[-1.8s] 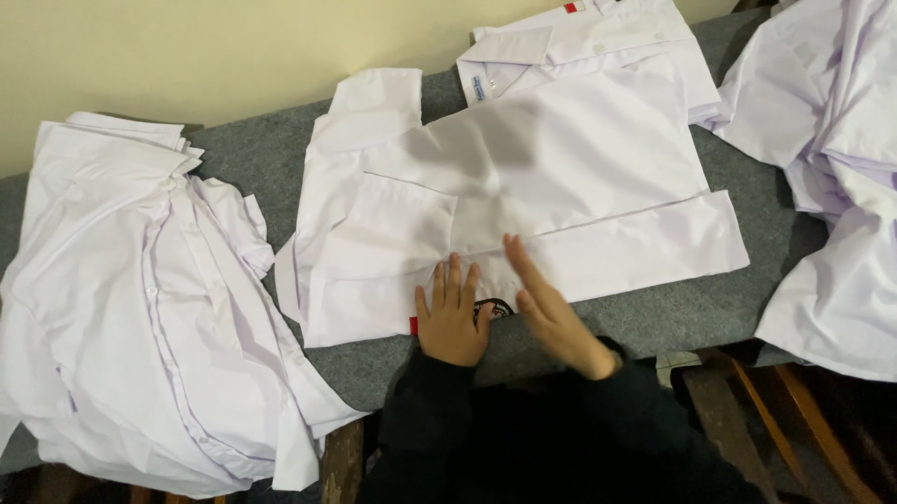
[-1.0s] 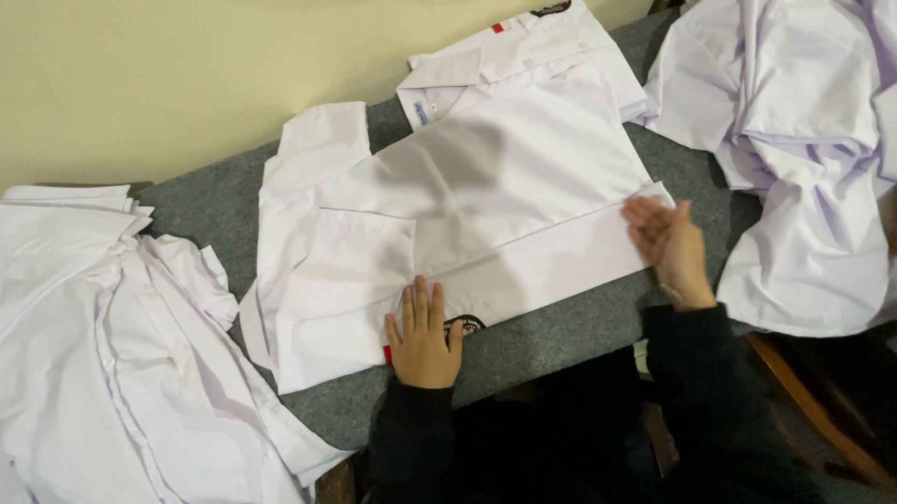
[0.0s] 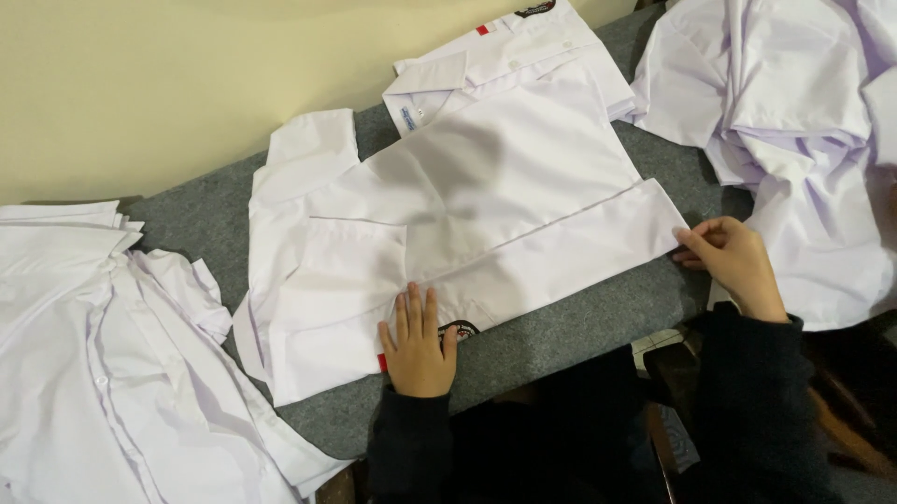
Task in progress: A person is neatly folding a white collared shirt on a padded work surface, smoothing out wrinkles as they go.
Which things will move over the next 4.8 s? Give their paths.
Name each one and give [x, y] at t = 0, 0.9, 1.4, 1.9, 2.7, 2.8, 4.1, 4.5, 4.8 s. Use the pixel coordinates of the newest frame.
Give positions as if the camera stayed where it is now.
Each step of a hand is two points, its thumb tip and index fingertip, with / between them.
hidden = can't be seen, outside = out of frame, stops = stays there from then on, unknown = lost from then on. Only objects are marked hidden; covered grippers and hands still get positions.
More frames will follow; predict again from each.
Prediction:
right hand: [678, 230]/[690, 238] [679, 223]/[682, 208] [496, 325]/[490, 273] [573, 274]/[570, 230] [621, 230]/[634, 198] [622, 227]/[636, 196] [648, 179]/[651, 171] [667, 167]/[673, 163] [695, 153]/[697, 155]

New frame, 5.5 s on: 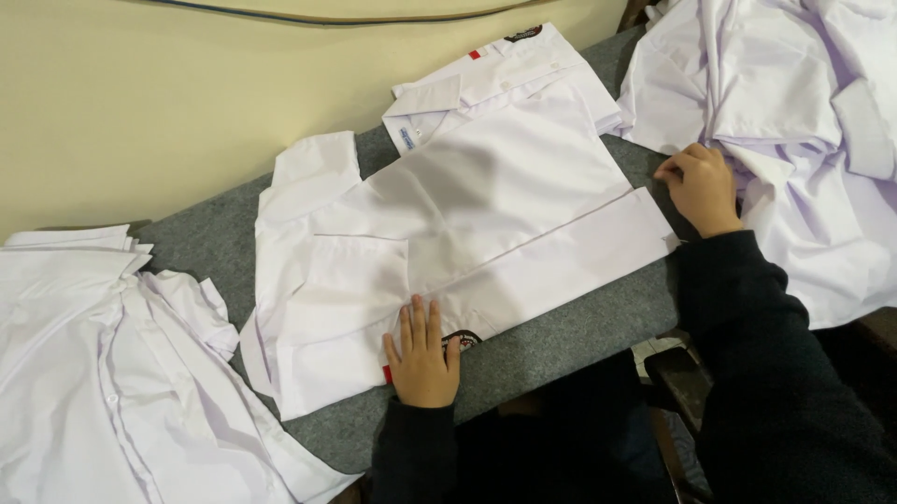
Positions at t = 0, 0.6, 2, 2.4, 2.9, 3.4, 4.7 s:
white collared short-sleeved shirt: [455, 238] [456, 238] [457, 239] [447, 235] [439, 242] [431, 245] [445, 236]
left hand: [458, 336]/[434, 301] [458, 336]/[434, 301] [459, 338]/[436, 302] [363, 390]/[337, 361] [297, 402]/[278, 385] [307, 396]/[294, 408] [294, 399]/[288, 413]
right hand: [664, 170]/[661, 173] [696, 150]/[704, 155] [600, 233]/[623, 196] [599, 241]/[627, 200] [597, 243]/[623, 202] [341, 411]/[303, 395] [313, 387]/[279, 377]

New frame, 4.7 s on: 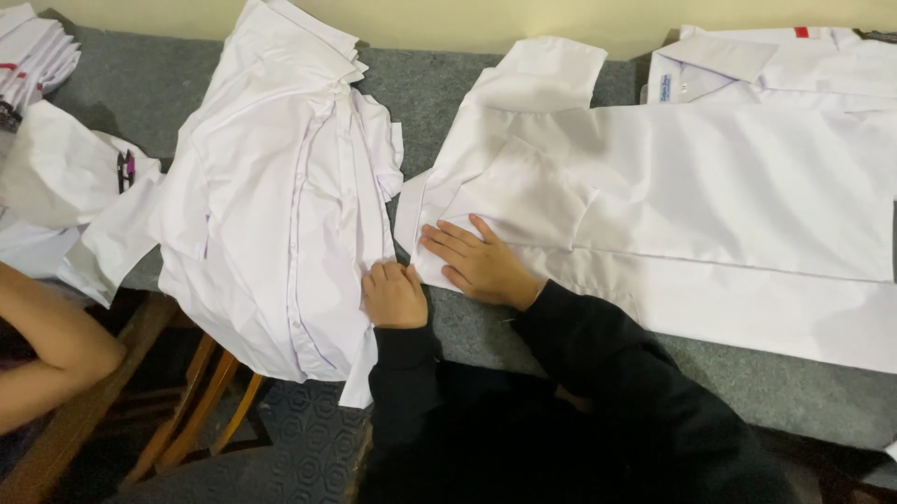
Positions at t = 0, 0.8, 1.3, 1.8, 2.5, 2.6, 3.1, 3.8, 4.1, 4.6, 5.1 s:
white collared short-sleeved shirt: [642, 207] [655, 208] [661, 203] [661, 205] [656, 206] [656, 208] [659, 209] [658, 210] [655, 213] [656, 213] [664, 214]
left hand: [410, 267]/[400, 275] [559, 293]/[561, 264] [555, 294]/[576, 256] [564, 283]/[572, 247] [560, 288]/[575, 248] [558, 287]/[570, 250] [566, 290]/[562, 256] [587, 296]/[588, 255] [586, 296]/[589, 254] [590, 296]/[592, 253] [529, 243]/[524, 215]
right hand: [443, 267]/[423, 241] [569, 312]/[584, 270] [573, 301]/[596, 263] [589, 301]/[607, 267] [619, 312]/[631, 268] [634, 314]/[646, 270] [675, 296]/[691, 264] [617, 313]/[633, 266] [704, 314]/[726, 270] [810, 305]/[861, 275] [815, 266]/[841, 237]

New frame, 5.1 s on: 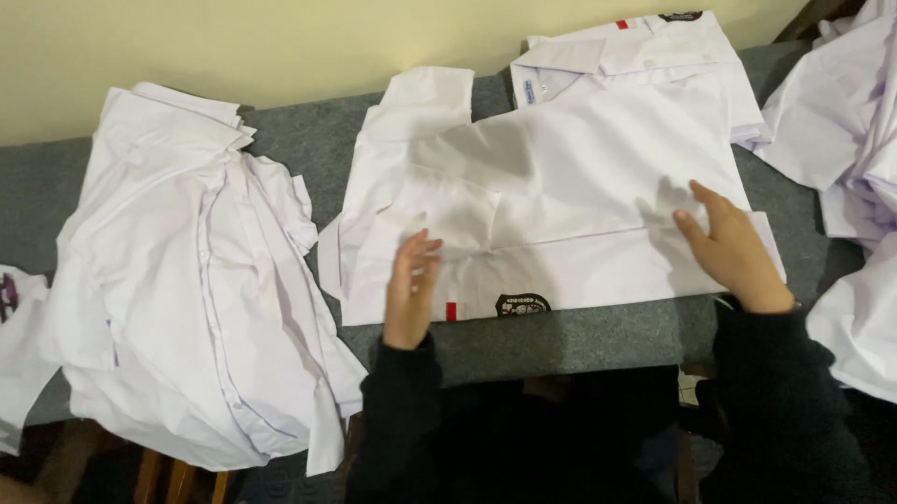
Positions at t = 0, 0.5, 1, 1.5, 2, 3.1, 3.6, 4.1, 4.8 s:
left hand: [436, 257]/[430, 231] [392, 189]/[385, 193] [397, 194]/[384, 190] [403, 196]/[388, 198] [348, 238]/[371, 243] [360, 249]/[347, 247] [380, 223]/[358, 212] [382, 224]/[369, 217] [439, 257]/[424, 234]
right hand: [678, 212]/[693, 182] [474, 203]/[494, 182] [496, 191]/[501, 187] [499, 197]/[501, 194] [476, 277]/[472, 271] [515, 251]/[510, 243] [489, 253]/[481, 239] [491, 248]/[491, 246] [436, 278]/[438, 245]

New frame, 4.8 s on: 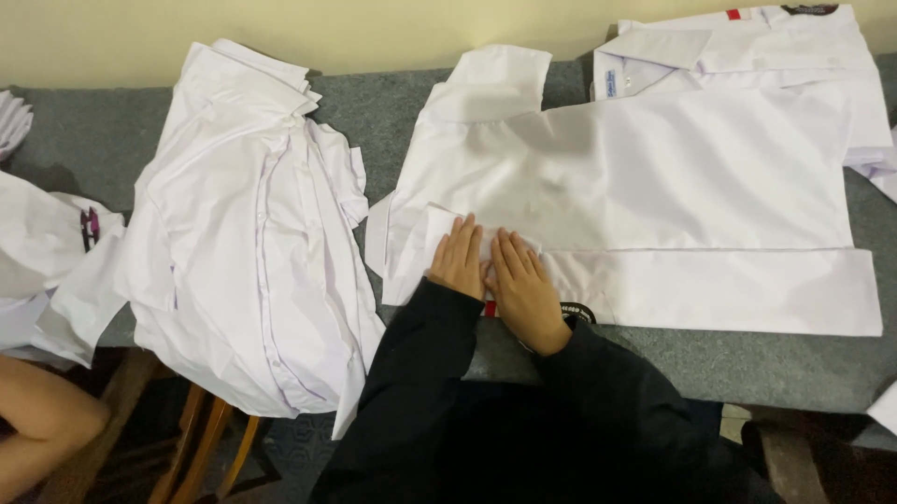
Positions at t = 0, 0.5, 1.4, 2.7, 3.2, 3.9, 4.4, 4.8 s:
left hand: [491, 253]/[480, 227] [484, 251]/[450, 210] [530, 289]/[518, 243] [530, 290]/[545, 252] [521, 289]/[547, 248] [472, 258]/[448, 219] [329, 287]/[322, 277] [377, 278]/[373, 295]
right hand: [486, 275]/[492, 240] [484, 283]/[511, 240] [566, 288]/[551, 257] [568, 289]/[556, 254] [569, 291]/[560, 250] [494, 289]/[501, 245] [805, 304]/[813, 284] [896, 357]/outside

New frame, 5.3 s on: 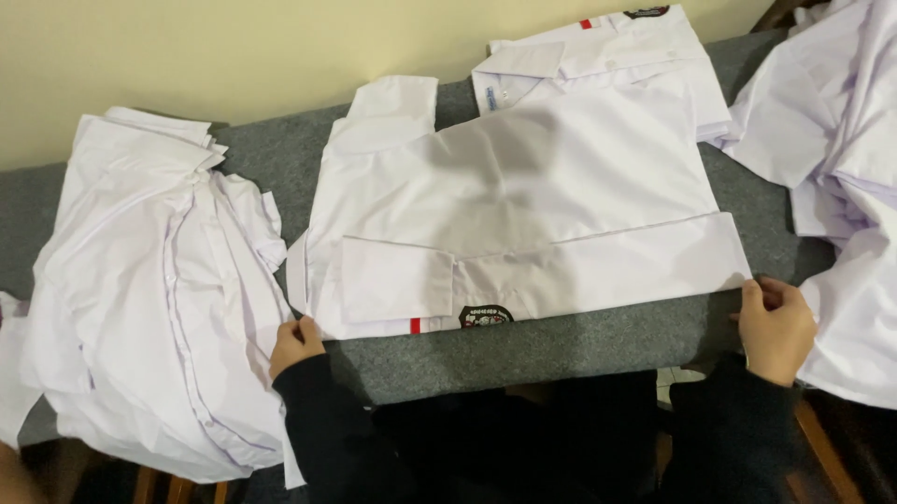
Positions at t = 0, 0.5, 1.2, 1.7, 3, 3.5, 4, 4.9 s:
white collared short-sleeved shirt: [516, 207] [513, 221] [522, 258] [525, 257] [531, 252] stops
left hand: [305, 319]/[304, 326] [313, 326]/[314, 346] [307, 357]/[301, 369] [309, 214]/[313, 218] [332, 194]/[332, 204] [342, 233]/[327, 200] [329, 242]/[319, 242] [335, 215]/[325, 221]
right hand: [754, 285]/[758, 286] [746, 276]/[757, 285] [769, 315]/[795, 314] [722, 143]/[722, 134] [709, 122]/[707, 123] [712, 129]/[712, 131] [715, 132]/[714, 131] [714, 137]/[714, 138]

